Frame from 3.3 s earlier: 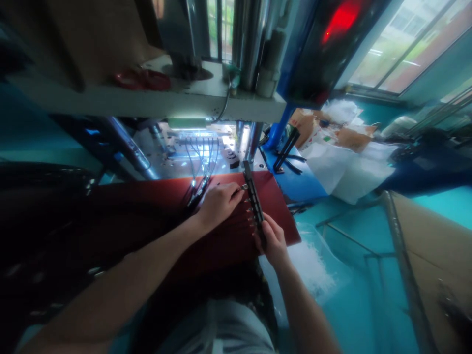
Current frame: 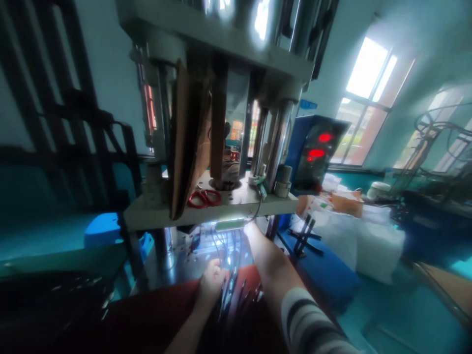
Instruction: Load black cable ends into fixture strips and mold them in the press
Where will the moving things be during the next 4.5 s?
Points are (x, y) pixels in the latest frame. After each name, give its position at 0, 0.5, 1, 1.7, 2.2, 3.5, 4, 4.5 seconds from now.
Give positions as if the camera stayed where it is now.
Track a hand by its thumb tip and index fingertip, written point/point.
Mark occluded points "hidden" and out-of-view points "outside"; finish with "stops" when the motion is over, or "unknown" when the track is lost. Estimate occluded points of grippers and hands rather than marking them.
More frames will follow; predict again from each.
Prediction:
black slotted fixture strip: hidden hidden hidden (305, 344) (305, 344) (305, 344) (305, 344) (298, 328)
black slotted fixture strip: hidden hidden (228, 232) (260, 251) (310, 282) (304, 299) stops
bunch of black cables: (227, 280) (225, 282) (238, 283) (283, 321) outside outside outside outside
bunch of black cables with metal tips: (247, 300) (247, 300) (247, 300) hidden hidden (236, 348) (235, 335) (269, 310)
pale plastic molding runner: hidden hidden hidden (258, 247) (301, 273) (300, 292) stops
left hand: (224, 269)/(224, 264) (226, 266)/(224, 261) (234, 256)/(235, 254) (289, 289)/(295, 306) outside outside unknown

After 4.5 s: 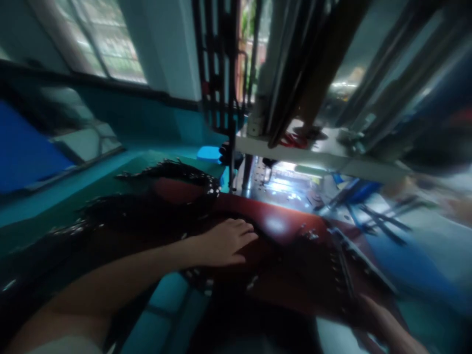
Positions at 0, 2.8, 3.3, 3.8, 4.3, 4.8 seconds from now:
left hand: (245, 253)/(256, 235) (274, 203)/(270, 206) (288, 187)/(289, 185) (293, 188)/(295, 184) (294, 190)/(296, 182) (301, 189)/(304, 180)

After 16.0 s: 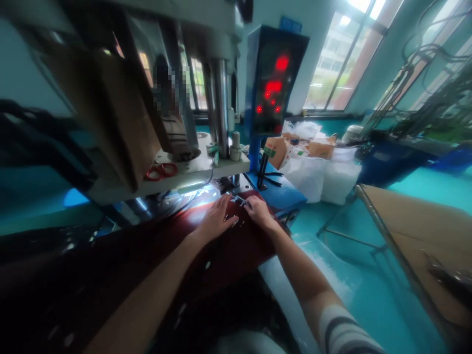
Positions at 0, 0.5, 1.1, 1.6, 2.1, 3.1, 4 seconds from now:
black slotted fixture strip: (238, 200) (238, 200) (238, 200) (238, 200) (238, 200) (238, 200) (230, 214)
bunch of black cables with metal tips: (221, 232) (229, 218) (224, 232) (216, 229) (210, 234) (229, 249) (214, 242)
pale plastic molding runner: (239, 200) (243, 192) (293, 231) hidden hidden hidden hidden
left hand: (236, 220)/(232, 197) (244, 209)/(234, 192) (224, 242)/(218, 238) (220, 237)/(217, 232) (220, 227)/(220, 232) (252, 233)/(250, 244) (234, 239)/(228, 245)
right hand: (246, 205)/(244, 204) (251, 193)/(247, 194) (291, 227)/(285, 222) (257, 215)/(257, 212) (272, 240)/(264, 232) (239, 224)/(226, 222) (241, 229)/(242, 236)

